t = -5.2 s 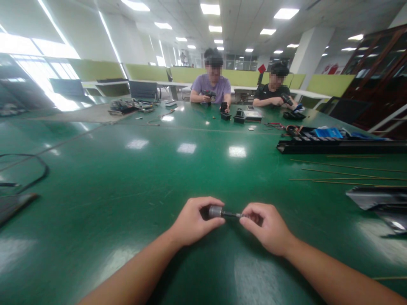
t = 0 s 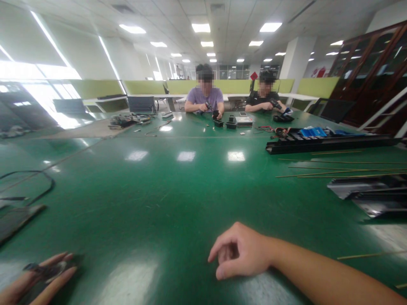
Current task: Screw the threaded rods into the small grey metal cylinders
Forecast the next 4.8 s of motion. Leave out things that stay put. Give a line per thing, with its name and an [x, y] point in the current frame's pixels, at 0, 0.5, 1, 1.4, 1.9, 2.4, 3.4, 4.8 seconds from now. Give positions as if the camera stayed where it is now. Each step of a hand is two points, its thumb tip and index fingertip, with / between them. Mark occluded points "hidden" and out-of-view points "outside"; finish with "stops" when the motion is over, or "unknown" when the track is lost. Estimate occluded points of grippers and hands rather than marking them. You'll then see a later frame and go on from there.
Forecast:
grey metal cylinder with threaded rod: hidden [211, 198] [215, 211] [215, 210] [217, 215] stops
right hand: [216, 284]/[209, 266] [229, 217]/[226, 204] [227, 224]/[225, 215] [228, 221]/[224, 208] [226, 222]/[223, 218] [227, 224]/[222, 219] [226, 222]/[220, 221] [225, 223]/[221, 223]

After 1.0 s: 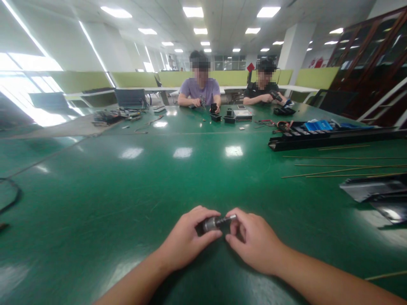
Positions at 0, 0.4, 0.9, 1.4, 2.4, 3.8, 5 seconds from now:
grey metal cylinder with threaded rod: [216, 223] [216, 222] [219, 229] stops
left hand: [219, 233]/[222, 220] [219, 233]/[223, 218] [219, 240]/[220, 225] [220, 243]/[221, 228] stops
right hand: [231, 239]/[228, 228] [232, 235]/[226, 219] [230, 236]/[225, 232] [231, 238]/[225, 233] [230, 237]/[223, 235] [229, 238]/[224, 238] [229, 237]/[225, 238]

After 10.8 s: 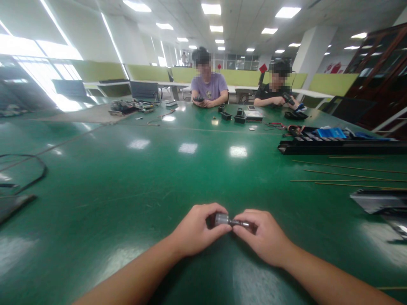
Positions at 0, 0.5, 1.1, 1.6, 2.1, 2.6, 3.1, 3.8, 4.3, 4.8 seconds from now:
grey metal cylinder with threaded rod: [228, 220] [227, 220] [226, 219] [226, 219] [226, 218] [226, 218] [226, 217] [224, 215] stops
left hand: [230, 227]/[229, 221] [230, 227]/[229, 220] [230, 225]/[229, 219] [230, 224]/[229, 219] [229, 223]/[228, 218] [229, 223]/[228, 218] [229, 223]/[228, 218] [228, 220]/[227, 215] [227, 219]/[226, 214] [227, 217]/[226, 213]
right hand: [235, 228]/[234, 232] [235, 227]/[234, 232] [235, 226]/[234, 231] [235, 226]/[234, 230] [236, 225]/[234, 228] [235, 225]/[234, 228] [237, 225]/[234, 227] [239, 224]/[237, 224] stops

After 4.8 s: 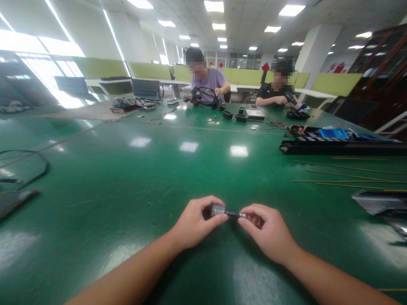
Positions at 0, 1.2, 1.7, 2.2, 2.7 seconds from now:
grey metal cylinder with threaded rod: [223, 212] [222, 211] [221, 210] [221, 210] [207, 190]
left hand: [228, 215]/[226, 211] [226, 214]/[225, 210] [225, 212]/[224, 209] [225, 212]/[223, 208] [209, 189]/[199, 195]
right hand: [241, 220]/[239, 221] [241, 220]/[241, 222] [241, 220]/[241, 222] [242, 220]/[241, 222] [250, 204]/[252, 225]

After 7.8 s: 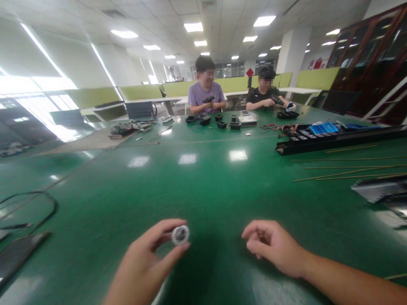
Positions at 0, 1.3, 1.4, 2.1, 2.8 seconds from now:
grey metal cylinder with threaded rod: [181, 235] [241, 235] stops
left hand: [185, 246]/[183, 229] [237, 244]/[241, 233] [238, 245]/[241, 234] [237, 241]/[240, 230] [237, 243]/[239, 230]
right hand: [246, 246]/[242, 242] [247, 244]/[241, 232] [247, 243]/[242, 232] [246, 238]/[245, 237] [246, 238]/[246, 238]

